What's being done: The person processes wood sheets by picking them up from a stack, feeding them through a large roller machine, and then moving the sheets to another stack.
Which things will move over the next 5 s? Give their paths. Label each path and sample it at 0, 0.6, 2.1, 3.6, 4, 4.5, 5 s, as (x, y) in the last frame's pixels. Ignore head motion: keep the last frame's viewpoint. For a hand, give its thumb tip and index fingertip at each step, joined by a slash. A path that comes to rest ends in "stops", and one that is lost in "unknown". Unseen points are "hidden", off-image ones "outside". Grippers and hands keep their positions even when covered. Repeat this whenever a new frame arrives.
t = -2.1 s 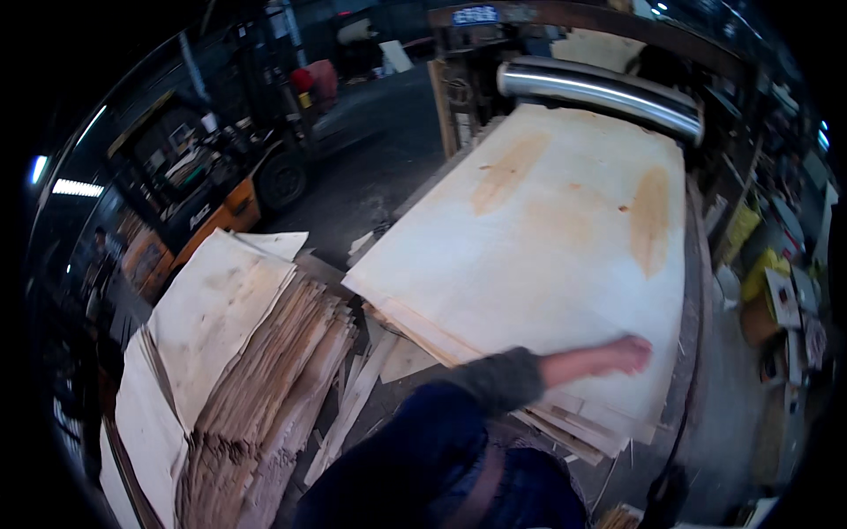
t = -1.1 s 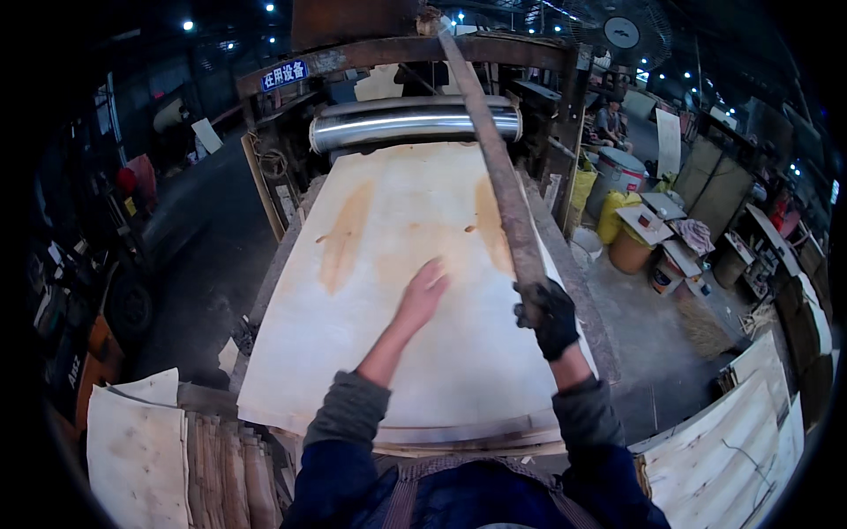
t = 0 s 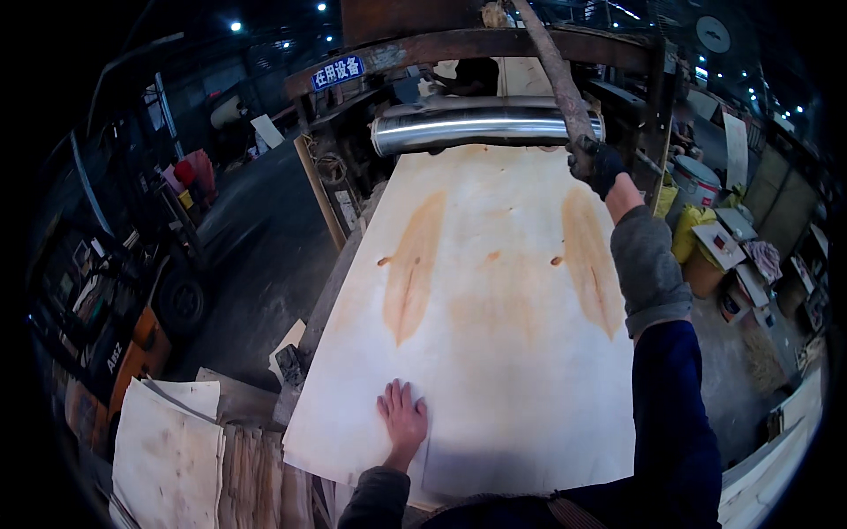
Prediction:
long wooden pole: (559, 77) (553, 58) (564, 67) (559, 58) (562, 60) (560, 60) (574, 54)
right hand: (583, 135)/(575, 140) (579, 118)/(579, 117) (590, 113)/(583, 115) (587, 105)/(581, 112) (587, 102)/(583, 112) (586, 103)/(581, 111) (604, 102)/(597, 103)

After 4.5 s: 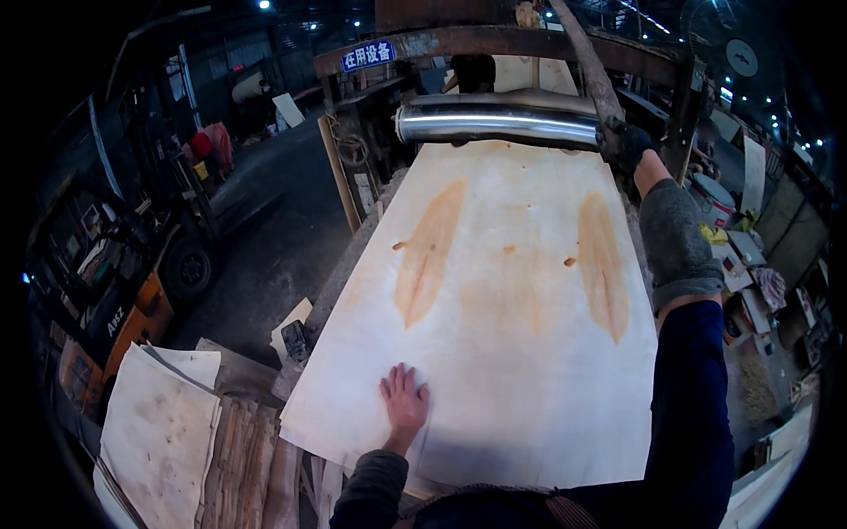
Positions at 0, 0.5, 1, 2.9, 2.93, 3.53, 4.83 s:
long wooden pole: (589, 66) (605, 60) (707, 258) hidden hidden hidden (592, 402)
veneer sheet with two orange ovals: (503, 275) (503, 275) (503, 275) (487, 270) (490, 260) (491, 193) hidden
veneer sheet with gray streaks: hidden hidden hidden (428, 436) (428, 436) (428, 436) (489, 219)
right hand: (613, 110)/(607, 118) (630, 111)/(623, 112) (688, 479)/(688, 467) (510, 385)/(501, 385) (510, 374)/(503, 374) (454, 396)/(446, 387) (507, 296)/(501, 295)

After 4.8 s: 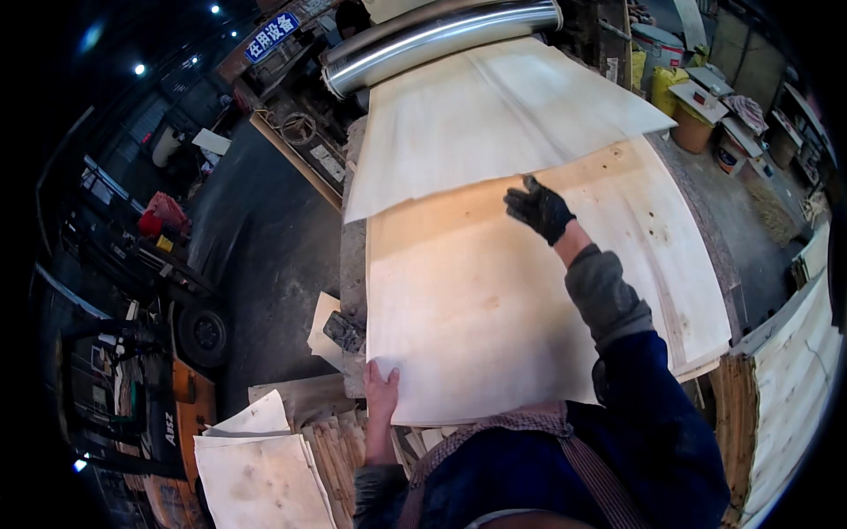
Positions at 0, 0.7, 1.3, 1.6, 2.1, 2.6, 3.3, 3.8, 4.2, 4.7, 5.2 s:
veneer sheet with gray streaks: (483, 112) (428, 80) hidden hidden hidden hidden hidden hidden hidden hidden hidden
pale veneer sheet with small specks: (516, 278) (489, 230) (507, 174) (491, 117) (450, 97) (450, 97) hidden hidden hidden hidden hidden
pale veneer sheet with a dark knot: hidden hidden (506, 369) (506, 369) (500, 258) (460, 247) (507, 118) (390, 105) (390, 105) hidden hidden
pale veneer sheet with a dark knot: hidden hidden hidden hidden hidden hidden (511, 300) (509, 233) (490, 229) (496, 149) (450, 106)
veneer sheet with many red knots: hidden hidden hidden hidden hidden hidden hidden hidden hidden (512, 329) (499, 257)
left hand: (395, 372)/(371, 362) (350, 351)/(348, 341) (386, 369)/(367, 353) (397, 374)/(371, 359) (365, 377)/(361, 351) (335, 370)/(329, 351) (396, 370)/(371, 356) (367, 363)/(360, 341) (340, 354)/(332, 330) (392, 376)/(371, 362) (377, 374)/(368, 356)
right hand: (528, 183)/(520, 185) (571, 401)/(562, 408) (556, 284)/(544, 290) (518, 183)/(510, 189) (525, 389)/(510, 391) (589, 392)/(580, 404) (530, 215)/(528, 214) (540, 395)/(524, 393) (591, 390)/(584, 399) (553, 235)/(553, 238) (527, 368)/(509, 362)

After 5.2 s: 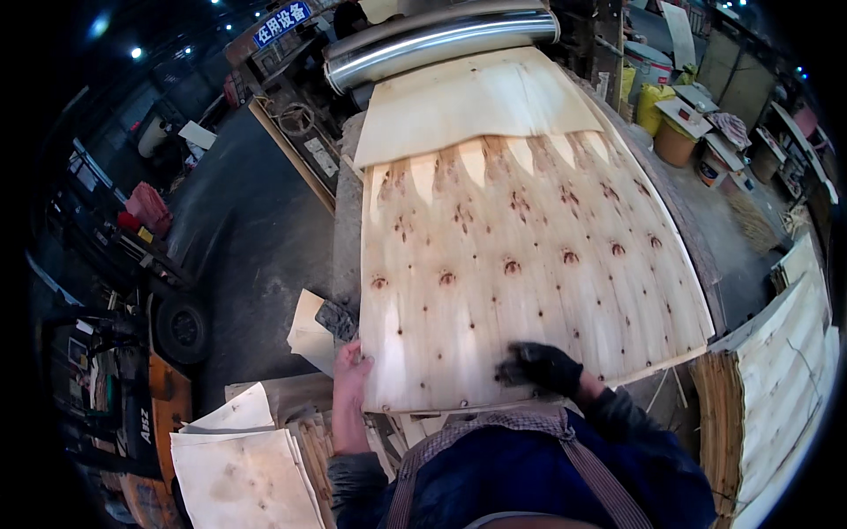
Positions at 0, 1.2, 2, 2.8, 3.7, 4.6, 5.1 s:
veneer sheet with many red knots: (503, 245) (508, 145) (451, 79) hidden hidden hidden hidden
pale veneer sheet with a dark knot: hidden (509, 309) (501, 214) (510, 130) (443, 76) hidden hidden
veneer sheet with pointed brown marks: hidden hidden hidden (516, 296) (491, 232) (512, 115) (453, 75)
veneer sheet with brown patches and split edge: hidden hidden hidden hidden hidden (506, 295) (504, 235)
left hand: (371, 361)/(363, 343) (396, 362)/(366, 344) (347, 341)/(336, 308) (377, 363)/(353, 348) (326, 359)/(319, 331) (385, 360)/(370, 343) (360, 348)/(358, 319)
right hand: (528, 353)/(509, 348) (547, 221)/(547, 225) (577, 385)/(563, 391) (545, 206)/(542, 209) (581, 381)/(566, 393) (526, 241)/(519, 237) (554, 392)/(540, 388)

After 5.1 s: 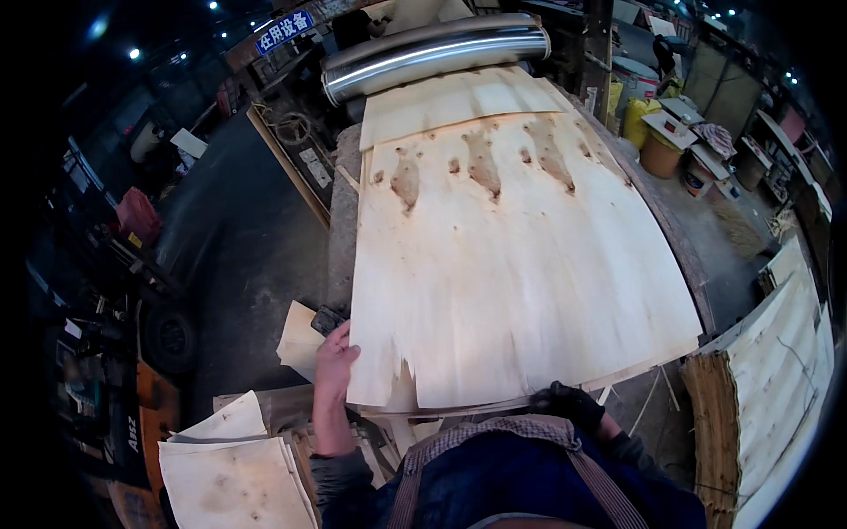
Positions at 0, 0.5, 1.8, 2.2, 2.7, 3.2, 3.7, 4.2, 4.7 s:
veneer sheet with brown patches and split edge: (500, 238) (505, 210) (458, 90) hidden hidden hidden hidden hidden hidden
veneer sheet with scattered dark spots: hidden hidden (498, 225) (516, 185) (499, 138) (475, 93) (475, 93) hidden hidden
speckled veneer sheet with a long crease: hidden hidden hidden (545, 241) (545, 241) (545, 241) (495, 228) (505, 207) (498, 214)
left hand: (358, 351)/(356, 323) (355, 361)/(354, 335) (344, 350)/(336, 320) (348, 340)/(342, 321) (385, 367)/(359, 353) (367, 360)/(362, 342) (334, 354)/(329, 329) (370, 347)/(362, 328) (386, 339)/(369, 322)
right hand: (551, 391)/(537, 388) (577, 377)/(577, 379) (566, 387)/(550, 394) (583, 339)/(579, 344) (533, 230)/(529, 223) (548, 378)/(530, 375) (585, 389)/(574, 398) (584, 343)/(582, 350) (585, 370)/(572, 379)

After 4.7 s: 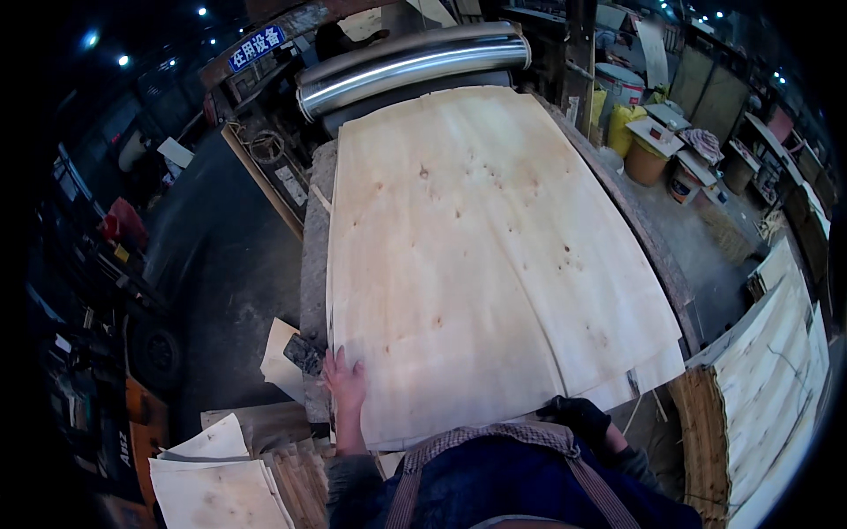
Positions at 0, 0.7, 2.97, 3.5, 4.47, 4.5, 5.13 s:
speckled veneer sheet with a long crease: (470, 238) (479, 210) stops
bundle of brown-striped veneer sheets: (764, 377) (764, 377) (764, 377) (773, 386) (732, 429) (732, 430) (744, 431)
left hand: (357, 367)/(340, 351) (367, 363)/(350, 351) (642, 308)/(645, 284) (740, 343)/(730, 345) (686, 388)/(681, 392) (688, 390)/(682, 393) (747, 408)/(743, 404)
right hand: (558, 401)/(545, 410) (592, 340)/(601, 322) (701, 420)/(695, 419) (730, 426)/(727, 418) (650, 503)/(641, 497) (648, 504)/(638, 498) outside

